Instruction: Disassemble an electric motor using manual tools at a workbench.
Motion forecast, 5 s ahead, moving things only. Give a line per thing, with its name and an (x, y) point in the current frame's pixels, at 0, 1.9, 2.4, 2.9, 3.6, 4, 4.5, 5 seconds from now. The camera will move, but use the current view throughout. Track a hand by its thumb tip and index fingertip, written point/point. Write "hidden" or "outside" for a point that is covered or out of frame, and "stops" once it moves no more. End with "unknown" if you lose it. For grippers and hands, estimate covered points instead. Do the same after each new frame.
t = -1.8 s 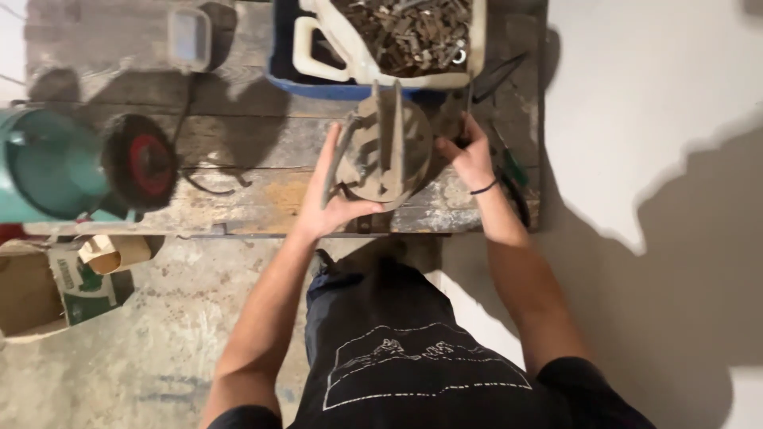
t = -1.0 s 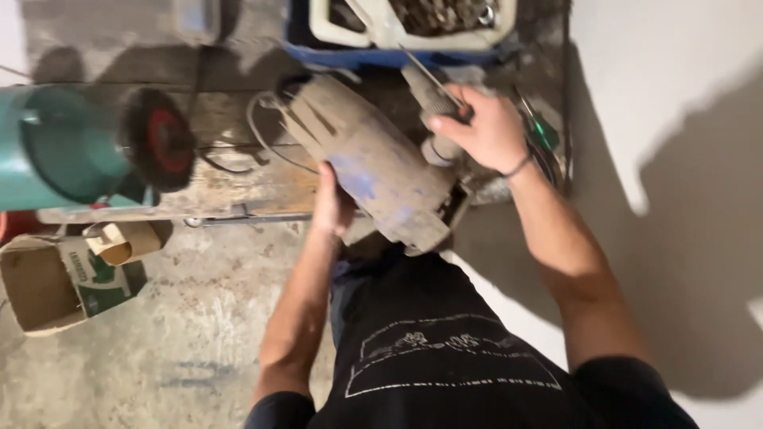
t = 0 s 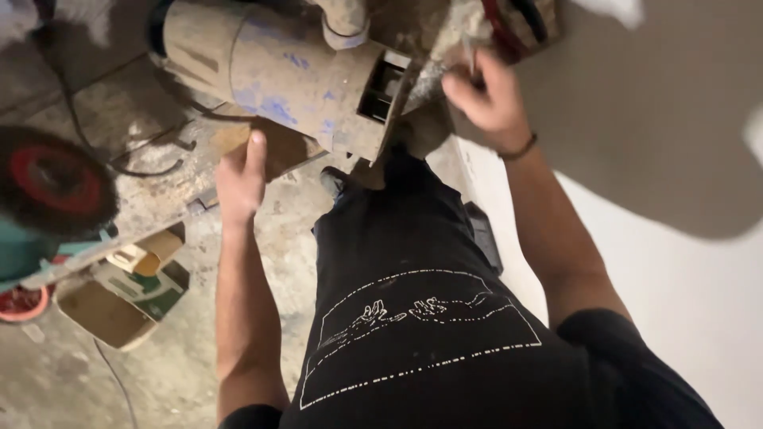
dusty grey-blue pump motor: (286, 74) hidden (381, 135) (386, 117) (375, 117) (321, 129) stops
black and orange screwdriver: (472, 66) (454, 172) (457, 168) (465, 170) stops
round grey base plate: (397, 110) hidden (403, 126) (405, 118) stops
right hand: (448, 82)/(449, 60) (483, 191)/(470, 166) (492, 181)/(474, 160) (490, 182)/(470, 169) (512, 178)/(498, 156) (487, 192)/(480, 167) (500, 196)/(480, 166) (509, 188)/(486, 162)

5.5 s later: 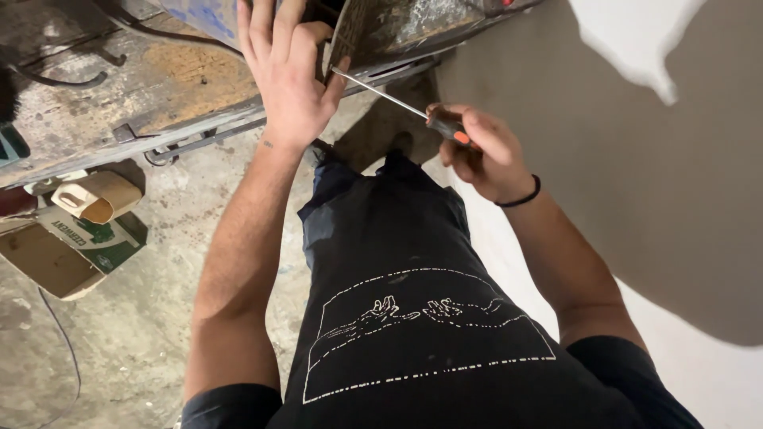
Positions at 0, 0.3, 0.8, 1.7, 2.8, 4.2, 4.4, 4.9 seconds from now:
dusty grey-blue pump motor: (224, 14) (219, 17) (220, 20) (268, 31) stops
black and orange screwdriver: (412, 110) (413, 113) (413, 115) (416, 108) (423, 122) (491, 168) (488, 142) (417, 125)
left hand: (336, 64)/(324, 30) (337, 61)/(324, 31) (337, 64)/(324, 28) (340, 89)/(312, 40) (325, 75)/(368, 62) outside (410, 65)/(414, 87) (368, 92)/(381, 78)
right hand: (473, 119)/(441, 110) (434, 143)/(442, 121) (436, 143)/(439, 125) (479, 135)/(462, 117) (476, 154)/(478, 135) (538, 184)/(536, 176) (541, 160)/(528, 155) (454, 154)/(444, 142)

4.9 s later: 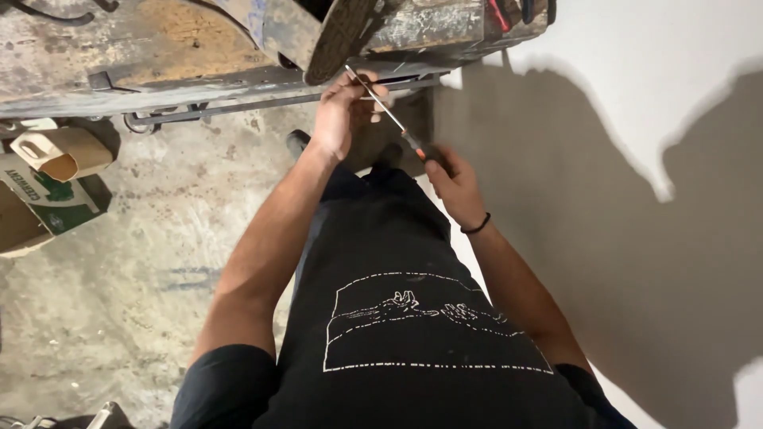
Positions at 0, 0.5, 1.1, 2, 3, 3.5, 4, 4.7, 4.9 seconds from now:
dusty grey-blue pump motor: (272, 21) (272, 21) (272, 21) outside outside (310, 6) outside stops
black and orange screwdriver: (401, 129) (401, 120) (405, 117) (401, 111) (398, 116) (392, 107) (390, 106) (405, 109) (400, 110)
left hand: (357, 86)/(372, 76) (351, 81)/(364, 69) (343, 111)/(349, 102) (334, 30)/outside (301, 1)/outside (303, 0)/(295, 6) outside stops
right hand: (432, 162)/(424, 150) (431, 154)/(432, 137) (427, 144)/(428, 127) (419, 127)/(419, 106) (427, 123)/(424, 104) (410, 129)/(411, 106) (406, 132)/(407, 106) (442, 119)/(434, 107) (424, 130)/(414, 118)

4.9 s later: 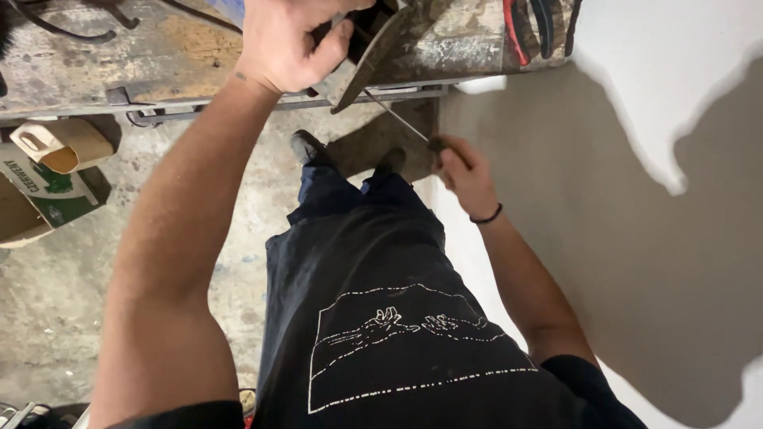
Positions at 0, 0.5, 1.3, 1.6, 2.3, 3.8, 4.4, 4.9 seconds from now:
dusty grey-blue pump motor: (346, 26) (345, 31) (339, 40) (278, 3) stops
black and orange screwdriver: (420, 135) (416, 140) (418, 132) (415, 135) (409, 141) (468, 200) (461, 126) (461, 94)
left hand: (330, 31)/(358, 9) (336, 27)/(354, 7) (330, 24)/(322, 32) (326, 109)/(340, 106) (375, 101)/(389, 98) (491, 4)/(474, 3) (421, 69)/(437, 67) (416, 51)/(425, 41)
right hand: (442, 157)/(433, 143) (436, 160)/(439, 134) (433, 145)/(433, 135) (423, 151)/(432, 140) (413, 159)/(425, 143) (468, 216)/(473, 206) (470, 158)/(472, 131) (479, 118)/(474, 98)

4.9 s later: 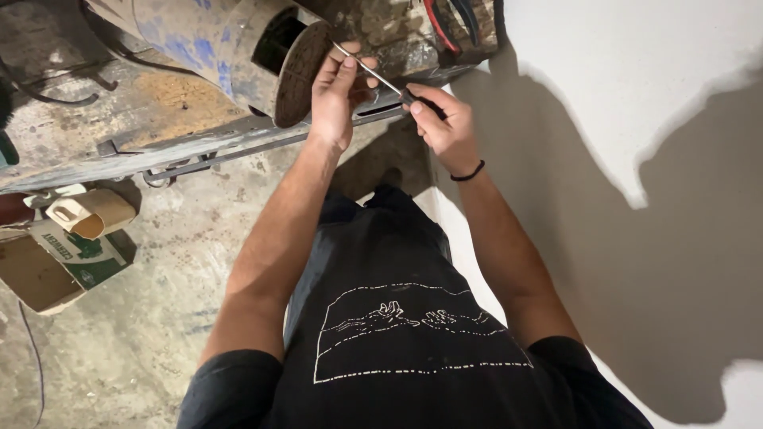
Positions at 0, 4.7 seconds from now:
black and orange screwdriver: (393, 87) (406, 76)
right hand: (415, 105)/(408, 89) (441, 104)/(449, 77)

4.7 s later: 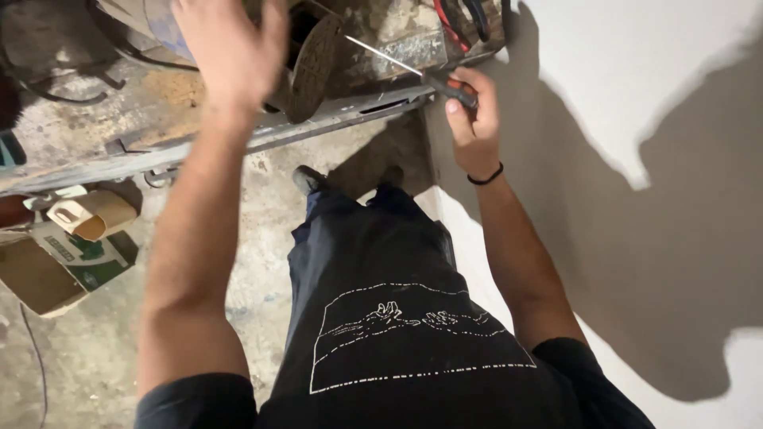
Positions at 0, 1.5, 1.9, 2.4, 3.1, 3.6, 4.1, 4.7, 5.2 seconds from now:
black and orange screwdriver: (417, 73) (456, 133) (458, 149) (457, 148) (490, 181) (489, 188) (453, 152) (410, 179) (356, 187)
round grey base plate: (312, 67) (321, 99) (343, 8) (423, 144) (447, 165) (446, 175) (410, 84) (328, 159) (232, 241)
right hand: (452, 100)/(460, 74) (476, 161)/(477, 154) (474, 170)/(479, 161) (442, 146)/(441, 128) (469, 174)/(474, 176) (469, 183)/(474, 183) (438, 135)/(438, 122) (374, 181)/(371, 179) (345, 197)/(342, 186)

